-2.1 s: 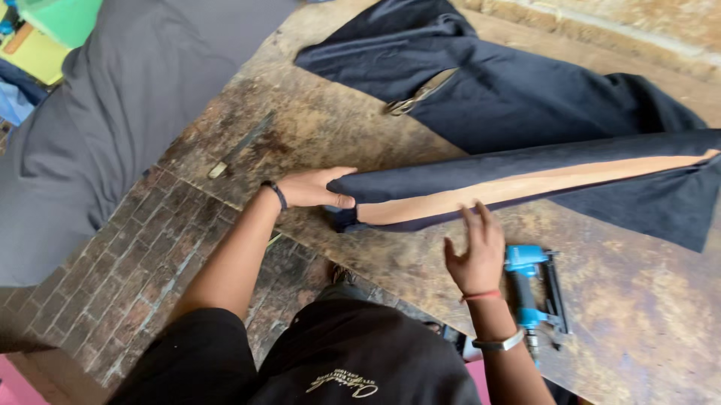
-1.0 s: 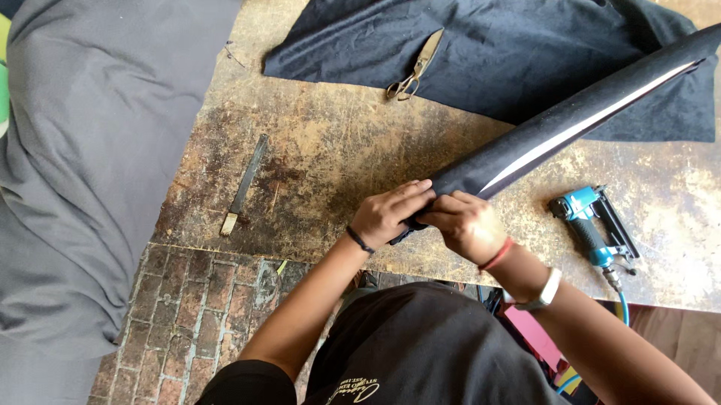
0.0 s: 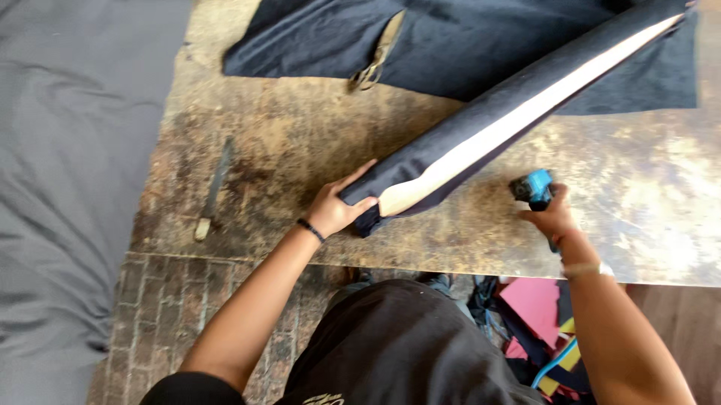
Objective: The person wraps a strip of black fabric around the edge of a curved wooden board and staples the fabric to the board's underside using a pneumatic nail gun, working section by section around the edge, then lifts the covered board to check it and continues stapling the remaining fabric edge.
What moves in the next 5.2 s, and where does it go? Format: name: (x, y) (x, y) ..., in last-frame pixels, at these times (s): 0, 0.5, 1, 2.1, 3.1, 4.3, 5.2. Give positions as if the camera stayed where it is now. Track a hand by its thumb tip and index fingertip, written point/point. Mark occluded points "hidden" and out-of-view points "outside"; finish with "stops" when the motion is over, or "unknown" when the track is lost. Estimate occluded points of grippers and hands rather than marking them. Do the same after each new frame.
left hand: (375, 201)/(371, 158) (381, 202)/(379, 159) (387, 205)/(383, 161) (418, 197)/(395, 184) (357, 233)/(336, 211) (540, 144)/(531, 135) (560, 140)/(555, 111)
right hand: (514, 207)/(544, 179) (401, 241)/(408, 223) (391, 255)/(401, 241) (550, 227)/(578, 209) (547, 87)/(536, 94) (608, 113)/(585, 110) (604, 111)/(582, 115)

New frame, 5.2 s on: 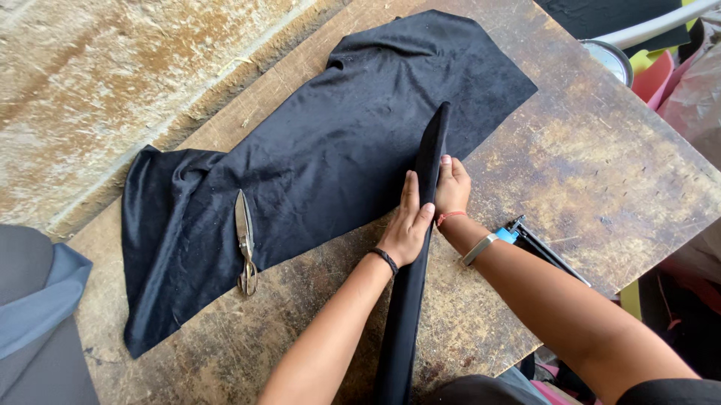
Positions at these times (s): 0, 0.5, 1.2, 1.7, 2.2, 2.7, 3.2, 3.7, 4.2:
left hand: (430, 203)/(409, 171) (410, 198)/(394, 146) (402, 198)/(386, 147) (404, 199)/(387, 149) (400, 207)/(386, 152) (412, 179)/(384, 145) (415, 206)/(397, 171) (399, 234)/(378, 186) (381, 231)/(363, 178)
right hand: (447, 148)/(434, 160) (472, 252)/(490, 240) (456, 167)/(461, 167) (450, 192)/(455, 192) (459, 216)/(471, 199) (410, 205)/(396, 223) (408, 188)/(399, 195) (405, 186)/(396, 195) (478, 209)/(496, 191)

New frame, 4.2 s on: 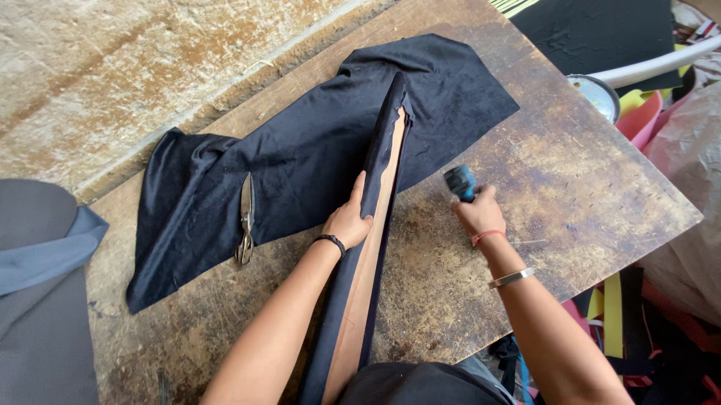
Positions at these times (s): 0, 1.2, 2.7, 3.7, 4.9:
left hand: (369, 219)/(356, 170) (369, 220)/(356, 169) (368, 230)/(348, 193) (347, 239)/(331, 188) (340, 238)/(331, 198)
right hand: (460, 210)/(479, 196) (419, 235)/(433, 233) (373, 196)/(364, 201) (392, 207)/(392, 197) (427, 247)/(438, 228)

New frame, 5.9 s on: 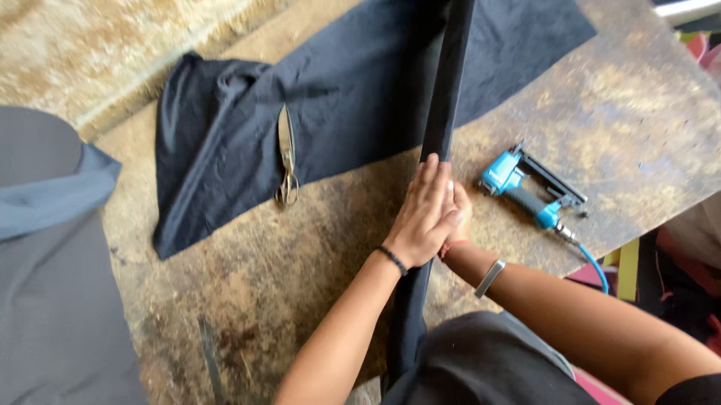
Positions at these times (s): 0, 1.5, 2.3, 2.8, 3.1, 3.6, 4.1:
left hand: (457, 211)/(436, 164) (388, 223)/(366, 170) (377, 303)/(368, 256) (432, 316)/(422, 264) (461, 307)/(446, 254) (393, 274)/(374, 218) (379, 267)/(360, 217)
right hand: (449, 181)/(437, 181) (435, 194)/(438, 186) (464, 229)/(473, 214) (471, 253)/(453, 257) (473, 253)/(460, 249) (410, 237)/(413, 239) (476, 216)/(489, 186)

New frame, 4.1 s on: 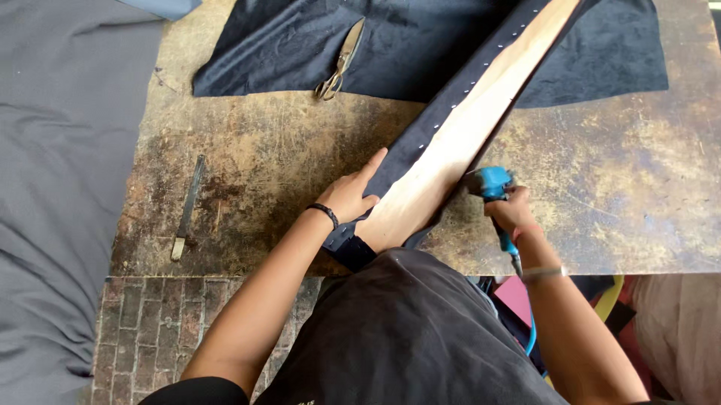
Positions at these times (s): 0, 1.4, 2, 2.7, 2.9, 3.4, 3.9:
left hand: (374, 200)/(382, 146) (346, 178)/(370, 176) (358, 232)/(353, 193) (256, 151)/(206, 128) (337, 142)/(326, 113) (355, 134)/(345, 131) (347, 167)/(339, 170)
right hand: (480, 207)/(506, 188) (400, 255)/(416, 252) (507, 209)/(531, 188) outside outside (479, 67)/(462, 64) (383, 147)/(389, 109)

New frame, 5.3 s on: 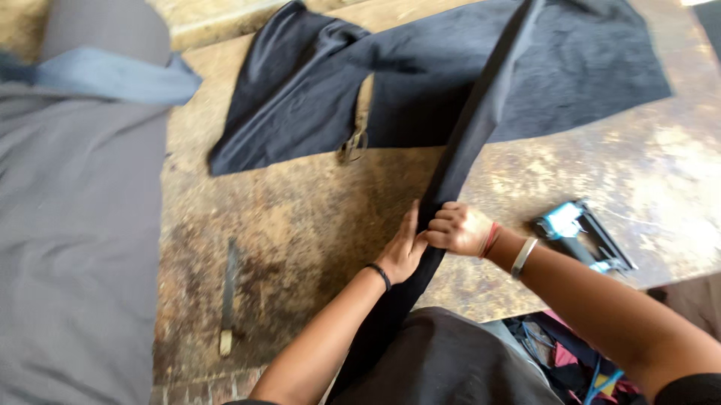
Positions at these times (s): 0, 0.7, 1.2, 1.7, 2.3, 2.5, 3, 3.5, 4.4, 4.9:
left hand: (427, 232)/(414, 198) (410, 235)/(397, 196) (410, 237)/(399, 195) (416, 240)/(399, 198) (487, 196)/(463, 141) (482, 160)/(466, 134) (546, 80)/(539, 32) (486, 106)/(486, 52) (466, 100)/(468, 47) (462, 109)/(464, 48)
right hand: (436, 240)/(430, 236) (537, 244)/(585, 213) (462, 262)/(468, 243) (472, 243)/(489, 235) (553, 81)/(521, 88) (559, 59)/(531, 62) (536, 79)/(517, 77) (475, 165)/(483, 171) (528, 80)/(529, 84) (507, 125)/(507, 123)

